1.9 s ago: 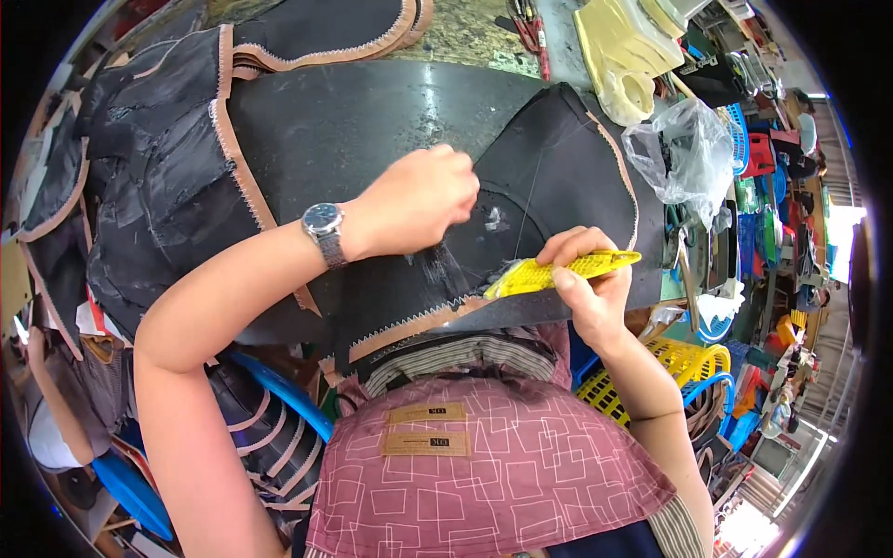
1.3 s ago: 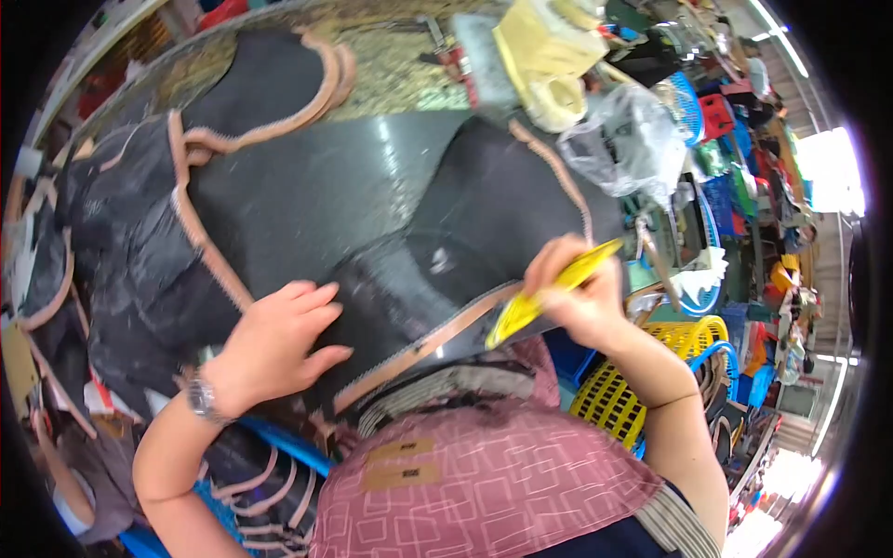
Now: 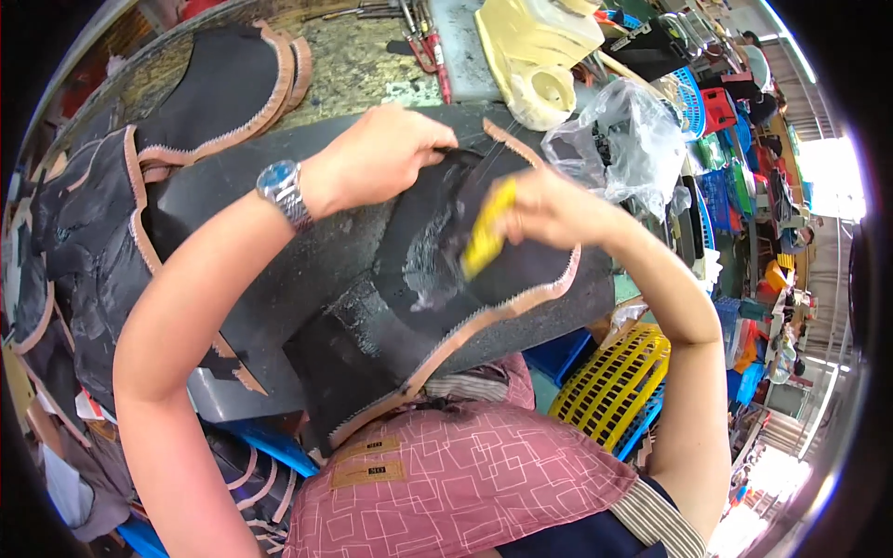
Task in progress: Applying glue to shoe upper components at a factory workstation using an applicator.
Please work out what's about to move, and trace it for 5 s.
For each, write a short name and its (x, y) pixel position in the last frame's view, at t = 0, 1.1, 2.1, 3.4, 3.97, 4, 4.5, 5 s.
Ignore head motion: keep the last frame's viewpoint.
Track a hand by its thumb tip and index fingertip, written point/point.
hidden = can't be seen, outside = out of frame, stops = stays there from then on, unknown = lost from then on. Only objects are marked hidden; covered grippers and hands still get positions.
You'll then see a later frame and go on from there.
yellow glue brush: (487, 227) (456, 158) (511, 255) (582, 89) (343, 253) (340, 273) (424, 332) (572, 83)
black fabric piece with tan trim: (433, 286) (452, 274) (427, 306) (78, 254) stops
black fabric piece with tan trim: (216, 91) (216, 91) (216, 91) (216, 91) (411, 276) (411, 280) (409, 274) (398, 282)
left hand: (435, 159)/(448, 146) (419, 163)/(416, 159) (430, 178)/(430, 173) (283, 337)/(263, 288) (294, 277)/(287, 268) (294, 277)/(288, 268) (283, 293)/(277, 289) (366, 183)/(366, 163)
right hand: (498, 236)/(495, 232) (456, 173)/(466, 148) (510, 257)/(523, 248) (594, 80)/(589, 84) (354, 288)/(345, 275) (351, 298)/(343, 285) (432, 325)/(430, 318) (580, 73)/(576, 78)

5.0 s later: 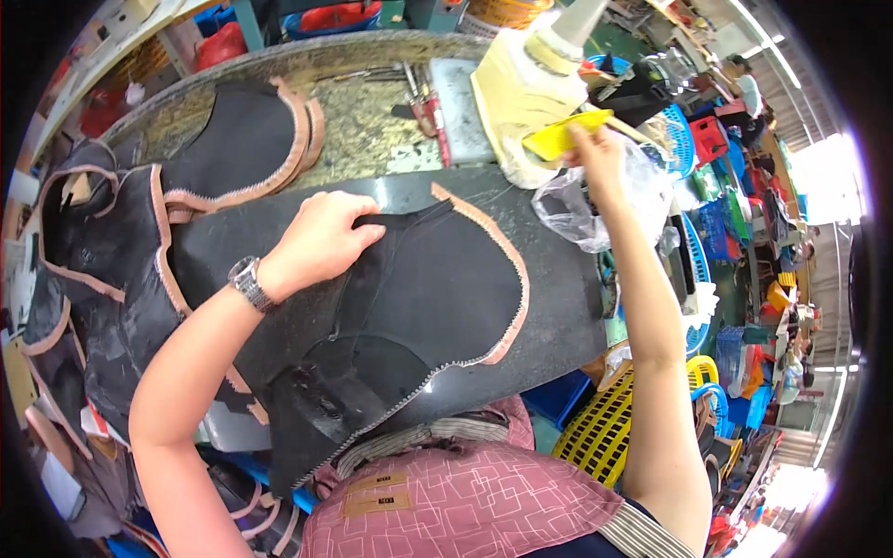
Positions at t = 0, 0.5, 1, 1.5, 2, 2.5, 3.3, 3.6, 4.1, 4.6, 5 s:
yellow glue brush: (565, 135) (451, 214) (456, 288) (514, 250) (583, 137) (509, 189) (462, 306) (599, 263) (551, 245) (587, 272) (570, 246)
black fabric piece with tan trim: (405, 328) (398, 337) (409, 332) (427, 329) (415, 319) (405, 319) (396, 327) (368, 366) (42, 316) (39, 296) (39, 296)
black fabric piece with tan trim: (240, 144) (240, 144) (240, 144) (240, 144) (240, 144) (240, 144) (240, 144) (240, 144) (240, 144) (253, 139) (254, 30)
stack of black fabric pieces with tan trim: hidden hidden hidden hidden hidden hidden hidden hidden hidden (289, 171) (248, 76)
left hand: (378, 235)/(378, 217) (377, 224)/(374, 216) (384, 227)/(385, 215) (392, 238)/(394, 231) (373, 244)/(372, 230) (368, 243)/(364, 236) (358, 243)/(358, 236) (307, 297)/(305, 273) unknown
right hand: (572, 125)/(568, 130) (447, 228)/(440, 221) (458, 283)/(460, 284) (494, 254)/(498, 242) (587, 134)/(582, 137) (515, 177)/(506, 175) (466, 316)/(479, 300) (609, 255)/(600, 252) (574, 222)/(564, 227) (606, 252)/(598, 254) (591, 229)/(584, 233)

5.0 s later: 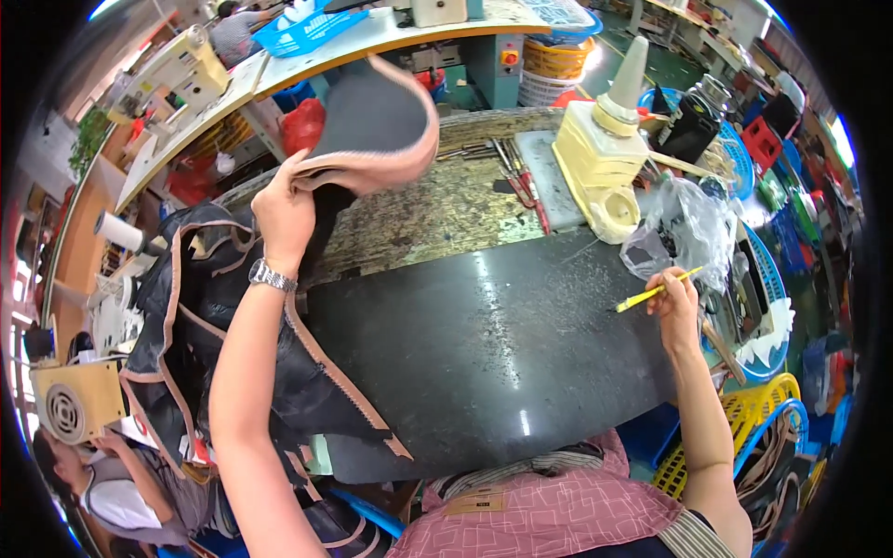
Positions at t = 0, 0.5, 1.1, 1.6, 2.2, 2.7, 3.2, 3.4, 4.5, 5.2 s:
yellow glue brush: (653, 292) (674, 266) (645, 192) (523, 347) (517, 420) (647, 317) (598, 332) (588, 386) (620, 229) (608, 289)
black fabric piece with tan trim: (366, 126) (504, 188) (552, 363) (529, 388) (525, 374) (530, 388) (541, 391) (554, 387) (533, 377) (531, 384)
stack of black fabric pieces with tan trim: (370, 167) (496, 242) (475, 251) stops
left hand: (308, 178)/(313, 154) (469, 227)/(465, 222) (575, 422)/(588, 400) (439, 367)/(451, 348) (437, 368)/(450, 347) (422, 391)/(418, 370) (581, 289)/(579, 284) (582, 289)/(580, 284) (515, 298)/(511, 294) (514, 302)/(512, 301)
right hand: (668, 274)/(663, 278) (691, 252)/(680, 253) (653, 182)/(648, 190) (532, 341)/(527, 334) (526, 415)/(523, 407) (660, 305)/(643, 300) (601, 341)/(597, 334) (593, 378)/(588, 373) (634, 214)/(616, 219) (605, 294)/(614, 294)

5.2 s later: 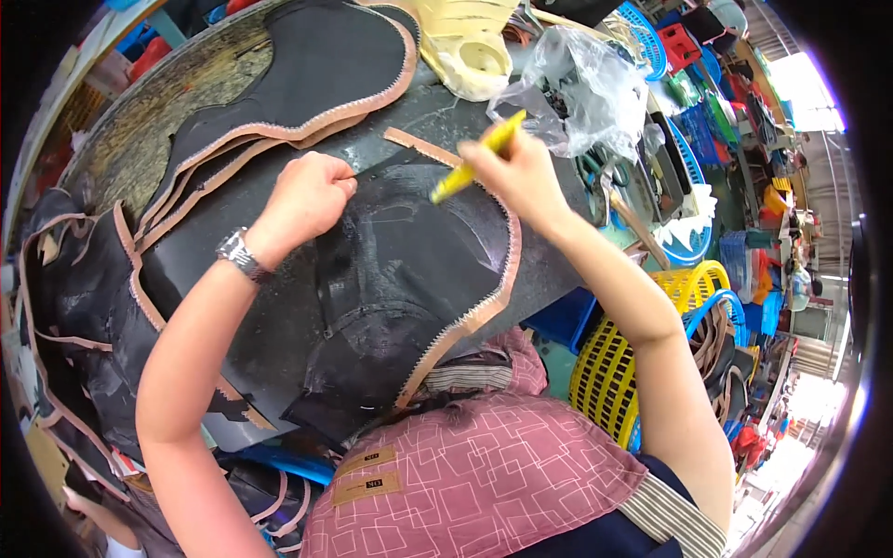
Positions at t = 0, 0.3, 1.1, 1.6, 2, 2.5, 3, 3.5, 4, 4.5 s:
yellow glue brush: (476, 158) (419, 189) (480, 220) (578, 202) (535, 139) (506, 49) (526, 66) (434, 169) (349, 342) (448, 223)
black fabric piece with tan trim: (405, 286) (401, 297) (403, 277) (320, 273) (83, 287) stops
black fabric piece with tan trim: (307, 84) (307, 84) (307, 84) (307, 84) (307, 84) (314, 60) (296, 79) (395, 273) (397, 270) (389, 290)
left hand: (353, 191)/(354, 191) (356, 187)/(355, 184) (351, 180)/(353, 175) (180, 245)/(186, 218) (127, 127)/(123, 79) (255, 110)/(256, 104) (223, 125)/(230, 116) (366, 315)/(367, 291) (275, 292)/(285, 261) (293, 279)/(294, 255)
right hand: (472, 163)/(487, 164) (422, 202)/(436, 199) (472, 221)/(488, 207) (575, 181)/(570, 185) (543, 115)/(539, 120) (513, 37)/(510, 42) (541, 51)/(533, 56) (448, 140)/(435, 138) (361, 335)/(341, 328) (461, 213)/(451, 212)

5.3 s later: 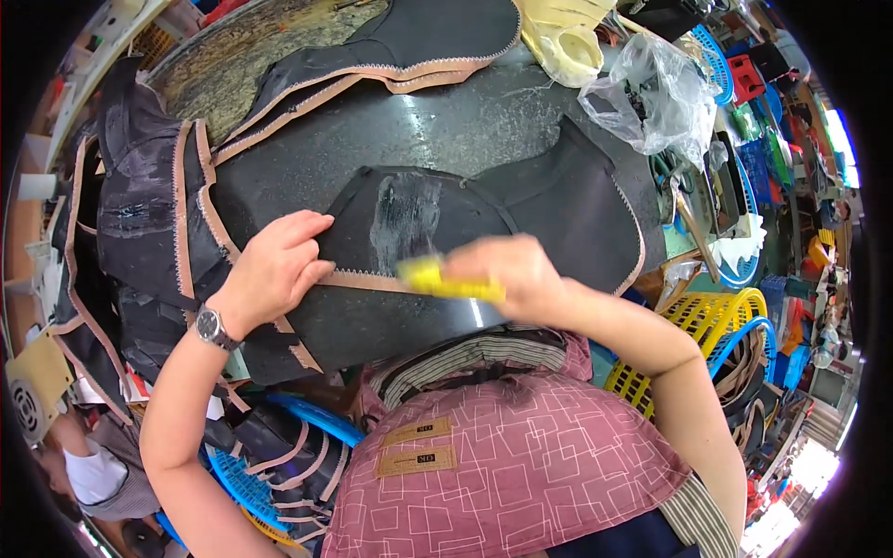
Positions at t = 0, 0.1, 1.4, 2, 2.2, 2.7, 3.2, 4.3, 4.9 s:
yellow glue brush: (449, 282) (496, 267) (559, 157) (580, 256) (634, 144) (604, 44) (525, 106) (542, 175) (535, 211)
black fabric piece with tan trim: (488, 223) (470, 230) (473, 237) (484, 229) (500, 219) (503, 230) (492, 247) (479, 255) (469, 248)
left hand: (324, 264)/(305, 263) (324, 286)/(304, 272) (485, 114)/(482, 114) (468, 126)/(478, 116) (461, 126)/(504, 97) (489, 135)/(476, 141) (480, 135)/(467, 141) (482, 127)/(471, 129) (480, 126)/(468, 126)
right hand: (472, 273)/(459, 263) (514, 265)/(506, 247) (562, 166)/(555, 151) (590, 248)/(584, 246) (650, 130)/(635, 123) (616, 29)/(608, 35) (514, 110)/(517, 109) (547, 187)/(562, 188) (533, 217)/(546, 204)

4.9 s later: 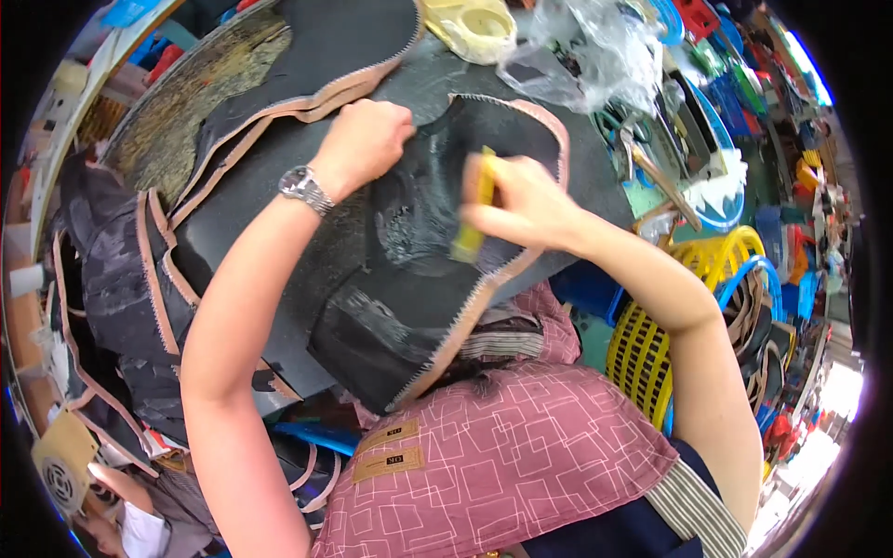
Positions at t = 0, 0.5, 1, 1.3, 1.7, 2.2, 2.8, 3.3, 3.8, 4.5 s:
yellow glue brush: (477, 205) (593, 148) (550, 120) (574, 12) outside (408, 143) (368, 311) (433, 258) (459, 196) (689, 129)
black fabric piece with tan trim: (433, 251) (224, 198) (156, 213) stops
black fabric piece with tan trim: (321, 59) (321, 59) (299, 45) (389, 0) (458, 242) (418, 263) (425, 243) (425, 267) (432, 255) (432, 255)
left hand: (410, 129)/(399, 132) (87, 147)/(99, 139) (257, 114)/(262, 96) (317, 186)/(338, 154) (419, 332)/(420, 301) (305, 245)/(304, 224) (306, 240)/(308, 223) (303, 250)/(308, 228) (219, 352)/(227, 348) (584, 289)/(591, 270)
right hand: (475, 212)/(488, 195) (604, 126)/(595, 129) (556, 101)/(557, 105) outside/(573, 8) outside (423, 123)/(414, 129) (378, 299)/(366, 291) (435, 273)/(426, 268) (477, 187)/(462, 181) (691, 140)/(682, 126)

